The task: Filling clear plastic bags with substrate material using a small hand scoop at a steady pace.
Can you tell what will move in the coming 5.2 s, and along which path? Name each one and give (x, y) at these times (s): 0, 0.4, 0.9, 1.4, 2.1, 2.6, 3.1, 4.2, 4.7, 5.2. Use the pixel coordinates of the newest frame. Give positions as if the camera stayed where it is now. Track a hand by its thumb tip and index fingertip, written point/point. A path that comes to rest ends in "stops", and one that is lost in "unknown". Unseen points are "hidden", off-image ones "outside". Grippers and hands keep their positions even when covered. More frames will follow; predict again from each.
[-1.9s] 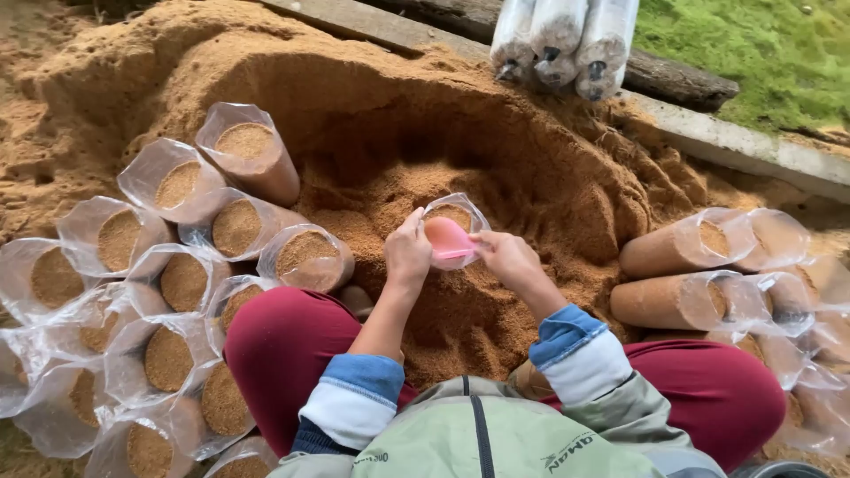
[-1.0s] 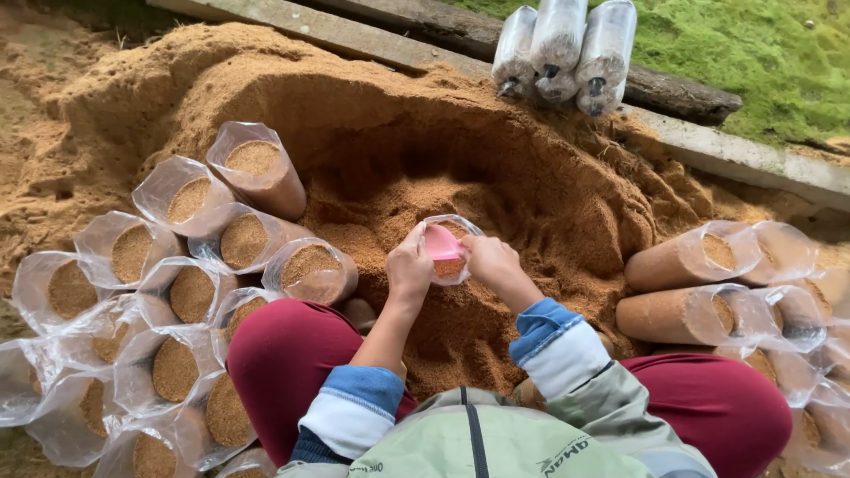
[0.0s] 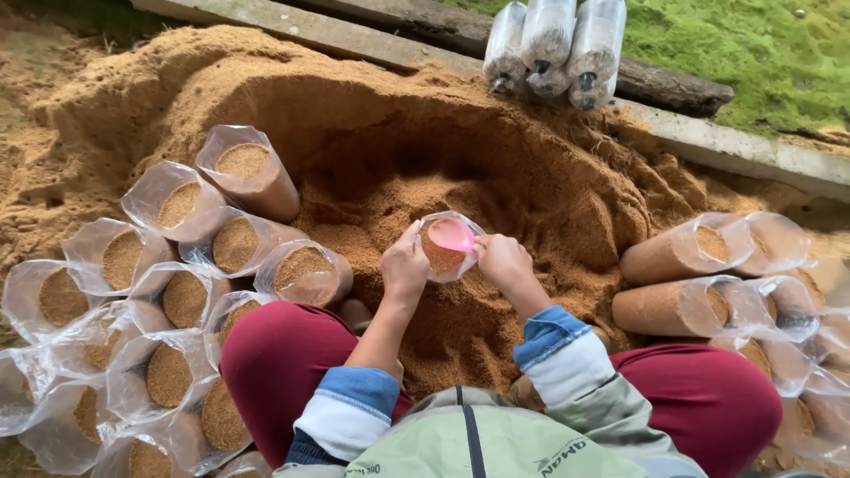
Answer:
pink plastic scoop: (454, 236) (469, 225) (469, 208) (444, 249) (440, 247) (429, 245) (443, 257) (436, 248) (429, 245) (420, 248)
left hand: (417, 239)/(421, 222) (427, 240)/(415, 218) (447, 257)/(444, 225) (422, 287)/(437, 268) (425, 278)/(429, 270) (417, 271)/(427, 268) (413, 286)/(431, 274) (423, 276)/(427, 270) (420, 274)/(424, 269) (413, 275)/(417, 269)
right hand: (474, 248)/(470, 243) (489, 249)/(489, 254) (469, 227)/(465, 231) (470, 241)/(468, 227) (469, 245)/(468, 229) stops

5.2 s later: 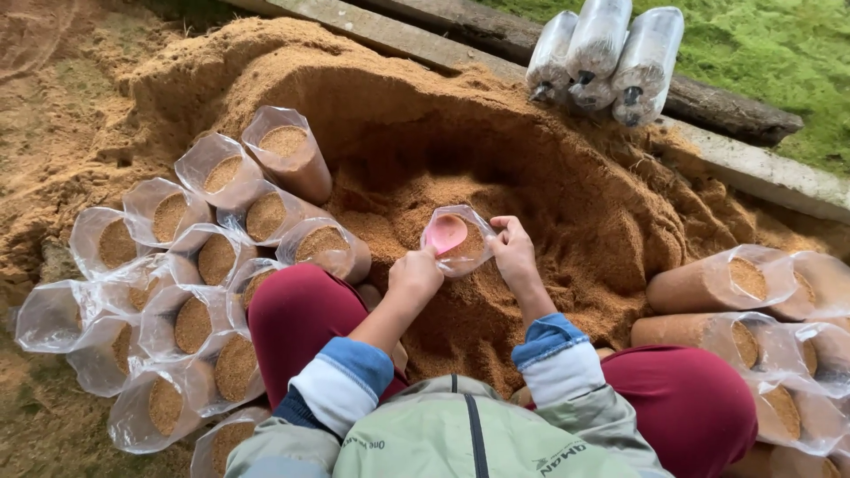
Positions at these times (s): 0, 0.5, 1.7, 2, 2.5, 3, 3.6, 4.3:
pink plastic scoop: (445, 236) (460, 233) (459, 264) (458, 243) (474, 234) (478, 258) (471, 247) (459, 251)
left hand: (434, 261)/(439, 257) (450, 265)/(451, 258) (427, 292)/(441, 284) (433, 279)/(446, 269) (457, 276)/(461, 252) (455, 274)/(463, 267) (462, 258)/(456, 260) (438, 246)/(436, 231)
right hand: (490, 241)/(493, 224) (488, 241)/(489, 227) (491, 245)/(494, 227) (494, 249)/(501, 231) (483, 255)/(486, 254) (495, 254)/(494, 246) (483, 259)/(480, 240) (477, 263)/(473, 247)

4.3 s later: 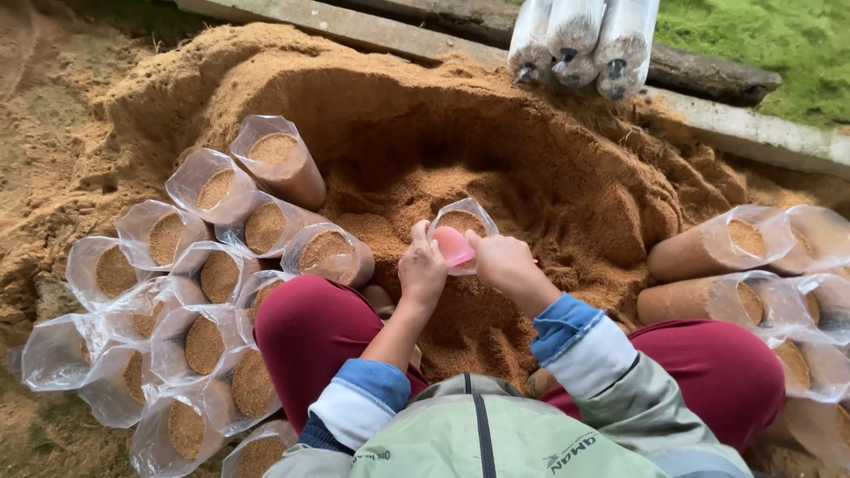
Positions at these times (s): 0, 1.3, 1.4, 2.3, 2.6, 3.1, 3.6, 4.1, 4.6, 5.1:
pink plastic scoop: (454, 246) (458, 236) (460, 234) (462, 244) (462, 246) (460, 243) (451, 234) (452, 231) (466, 231) (451, 237)
left hand: (434, 243)/(430, 228) (435, 248)/(433, 210) (435, 250)/(438, 211) (438, 248)/(440, 225) (437, 250)/(439, 226) (436, 251)/(438, 227) (432, 252)/(434, 227) stops
right hand: (474, 255)/(469, 240) (471, 240)/(479, 249) (474, 246)/(481, 247) (480, 257)/(479, 244) (481, 263)/(479, 246) (477, 255)/(475, 243) (466, 249)/(469, 243) (466, 242)/(476, 245) (479, 249)/(487, 251) (467, 246)/(467, 239)

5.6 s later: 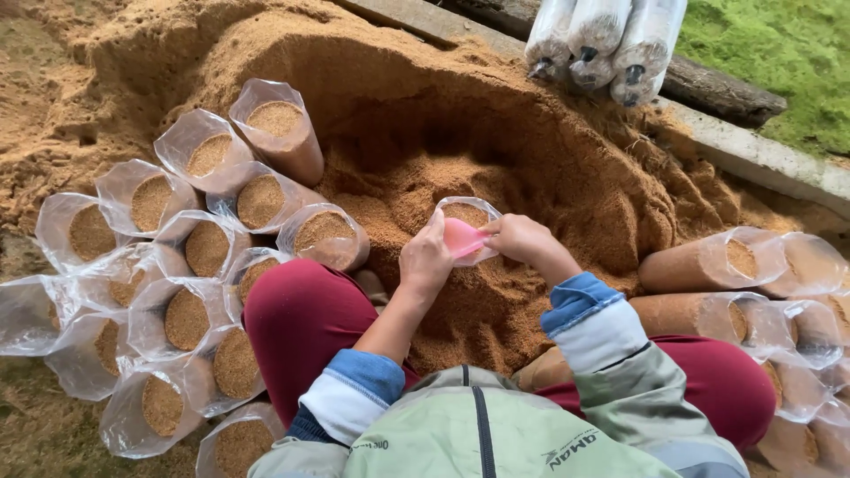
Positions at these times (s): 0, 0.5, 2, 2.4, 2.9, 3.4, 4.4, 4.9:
pink plastic scoop: (465, 239) (468, 244) (496, 199) (471, 234) (467, 244) (466, 236) (458, 223) (467, 229)
left hand: (444, 235)/(440, 208) (438, 234)/(443, 207) (473, 238)/(467, 201) (439, 263)/(463, 244) (445, 266)/(457, 263) (446, 258)/(453, 254) (451, 254)/(453, 248) (454, 263)/(458, 256)
right hand: (481, 241)/(479, 235) (493, 239)/(486, 231) (492, 227)/(490, 231) (502, 233)/(506, 214) (504, 240)/(505, 219) (500, 241)/(501, 220) stops

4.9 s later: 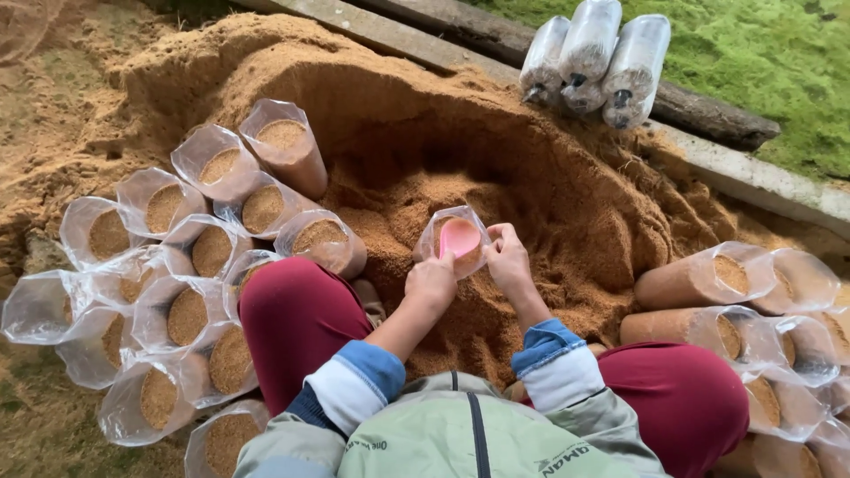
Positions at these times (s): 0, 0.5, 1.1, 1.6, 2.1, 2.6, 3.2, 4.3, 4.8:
pink plastic scoop: (458, 240) (446, 243) (445, 242) (444, 236) (450, 237) (456, 238) (462, 253) (452, 261) (455, 246)
left hand: (444, 272)/(450, 267) (434, 280)/(442, 269) (433, 279)/(439, 266) (436, 263)/(438, 259) (443, 260)/(443, 260) (445, 266)/(445, 259) (441, 278)/(446, 271) (417, 266)/(433, 268) (430, 270)/(445, 263)

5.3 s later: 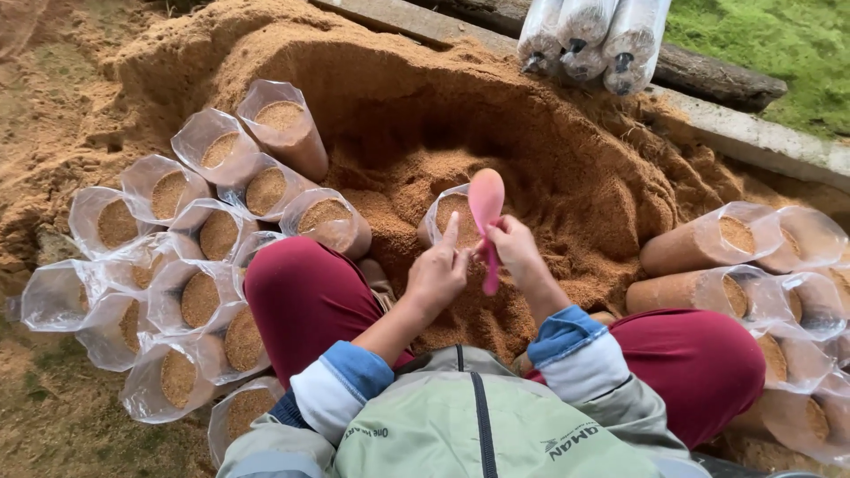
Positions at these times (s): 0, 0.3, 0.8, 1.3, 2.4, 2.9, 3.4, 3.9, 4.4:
pink plastic scoop: (487, 210) (476, 223) (470, 234) (464, 233) (453, 225) (454, 217) (459, 210) stops
left hand: (466, 250)/(457, 212) (454, 258)/(455, 250) (448, 260)/(453, 254) (457, 250)/(456, 248) (435, 227)/(434, 203) (433, 229)/(433, 198) (438, 232)/(449, 211) (439, 232)/(446, 210) (435, 230)/(441, 207)
right hand: (485, 226)/(482, 228) (499, 220)/(495, 217) (489, 214)/(483, 218) (484, 221)/(483, 224) (471, 233)/(469, 231) (470, 220)/(471, 229) (475, 216)/(478, 227) (475, 218)/(482, 227) (476, 218)/(485, 226)

